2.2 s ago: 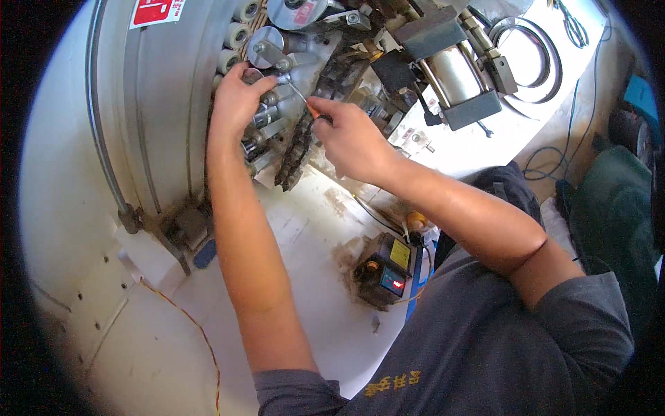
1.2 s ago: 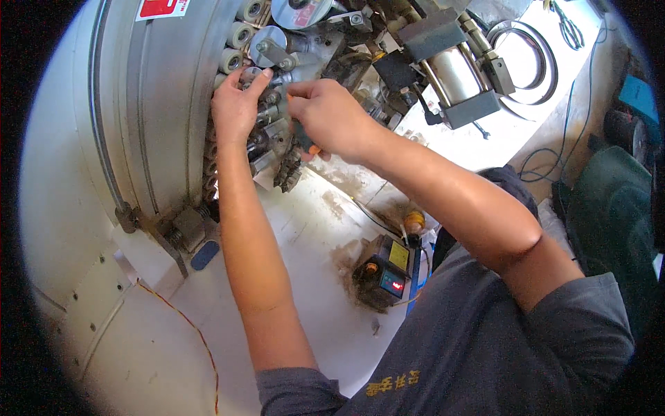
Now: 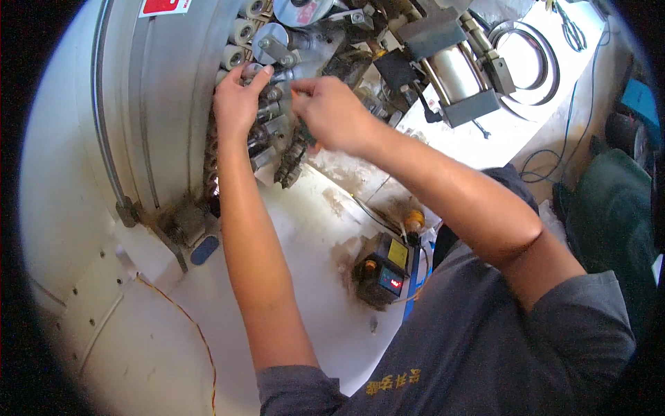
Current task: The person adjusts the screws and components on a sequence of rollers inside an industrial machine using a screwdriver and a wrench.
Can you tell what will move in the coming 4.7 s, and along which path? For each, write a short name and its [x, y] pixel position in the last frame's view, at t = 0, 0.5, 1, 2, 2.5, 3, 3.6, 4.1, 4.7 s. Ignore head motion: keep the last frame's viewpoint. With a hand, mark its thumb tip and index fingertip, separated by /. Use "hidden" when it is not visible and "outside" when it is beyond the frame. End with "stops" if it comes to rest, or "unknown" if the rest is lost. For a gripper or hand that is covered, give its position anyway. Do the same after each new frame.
screwdriver with orange and dark green handle: [294, 97] [298, 98] [291, 103] [309, 96] [305, 88] [305, 94] [297, 100] [298, 103] [310, 91]
left hand: [268, 68]/[254, 66] [270, 73]/[258, 61] [268, 73]/[257, 62] [271, 76]/[246, 71] [268, 69]/[244, 67] [268, 69]/[244, 67] [248, 70]/[243, 69] stops
right hand: [292, 105]/[289, 114] [295, 109]/[293, 120] [294, 110]/[285, 109] [311, 106]/[301, 93] [313, 103]/[303, 85] [308, 99]/[299, 84] [305, 107]/[297, 96] [309, 108]/[301, 95] [311, 101]/[302, 88]

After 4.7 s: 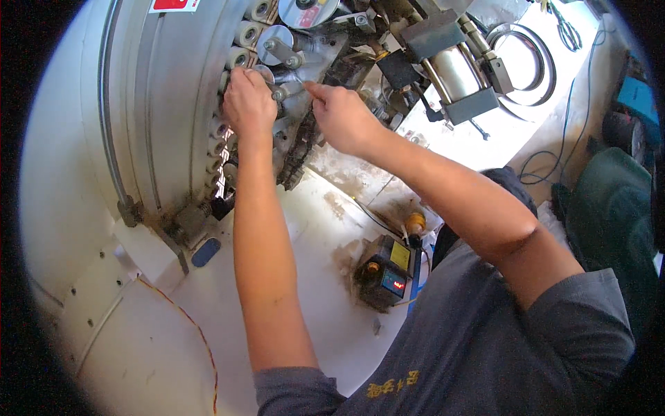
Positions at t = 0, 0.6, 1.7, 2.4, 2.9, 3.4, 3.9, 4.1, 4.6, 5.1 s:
screwdriver with orange and dark green handle: [313, 94] [303, 101] [311, 90] [331, 115] [429, 171] [395, 159] [320, 104] [315, 102] stops
small steel pressure roller: [263, 76] [260, 82] [261, 79] [257, 76] [263, 78] [252, 81] stops
left hand: [248, 72]/[248, 77] [245, 73]/[244, 76] [247, 71]/[247, 71] [266, 74]/[255, 75] [282, 81]/[244, 71] [266, 80]/[250, 75] stops
right hand: [313, 103]/[304, 91] [312, 112]/[303, 100] [316, 100]/[310, 92] [335, 127]/[325, 112] [440, 186]/[424, 170] [409, 175]/[388, 150] [325, 112]/[317, 99] [322, 109]/[315, 96] [320, 104]/[313, 94] [317, 100]/[310, 92]

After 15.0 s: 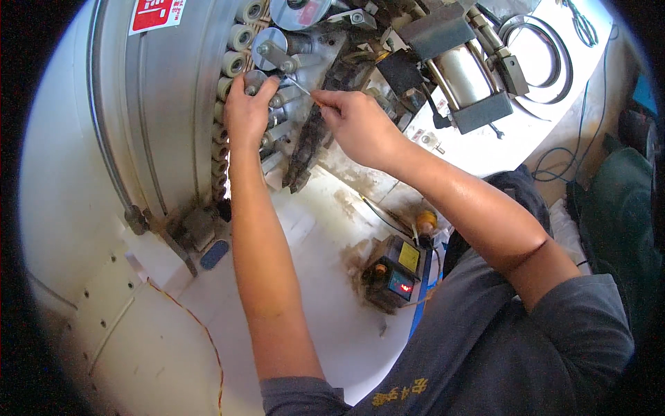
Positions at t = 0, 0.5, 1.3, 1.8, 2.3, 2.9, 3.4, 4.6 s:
screwdriver with orange and dark green handle: [318, 102] [314, 105] [318, 99] [323, 90] [318, 97] [319, 94] [318, 92] [378, 164]
small steel pressure roller: [256, 81] [255, 84] [255, 81] [256, 78] [254, 82] [255, 80] [254, 82] [253, 97]
left hand: [274, 78]/[256, 76] [272, 81]/[256, 78] [272, 76]/[254, 73] [272, 76]/[255, 73] [271, 77]/[254, 76] [271, 76]/[253, 74] [272, 77]/[254, 74] [320, 173]/[310, 155]
right hand: [327, 109]/[317, 101] [321, 108]/[315, 99] [330, 109]/[318, 97] [328, 101]/[320, 92] [326, 103]/[320, 92] [325, 99]/[316, 94] [324, 97]/[318, 89] [397, 178]/[372, 153]

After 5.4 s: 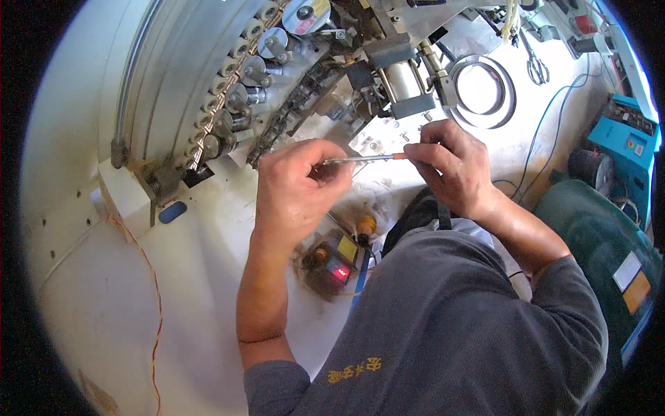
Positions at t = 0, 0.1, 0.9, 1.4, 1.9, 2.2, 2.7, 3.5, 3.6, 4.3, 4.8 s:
screwdriver with orange and dark green handle: [399, 156] [401, 162] [476, 222] [486, 245] [460, 256] [448, 251] [440, 244] [335, 124] [320, 110] [291, 91] [292, 92]
left hand: [343, 167]/[339, 155] [345, 174]/[337, 165] [380, 245]/[379, 226] [397, 276]/[390, 270] [386, 270]/[395, 266] [364, 258]/[369, 259] [353, 244]/[344, 227] [256, 74]/[238, 69] [266, 69]/[245, 61] [261, 71]/[252, 58] [264, 70]/[252, 58]
right hand: [416, 160]/[409, 149] [419, 166]/[409, 152] [484, 214]/[483, 207] [494, 246]/[491, 237] [473, 257]/[450, 256] [462, 251]/[438, 252] [455, 240]/[432, 248] [342, 138]/[334, 120] [321, 122]/[315, 103] [292, 98]/[284, 90] [295, 98]/[290, 85]

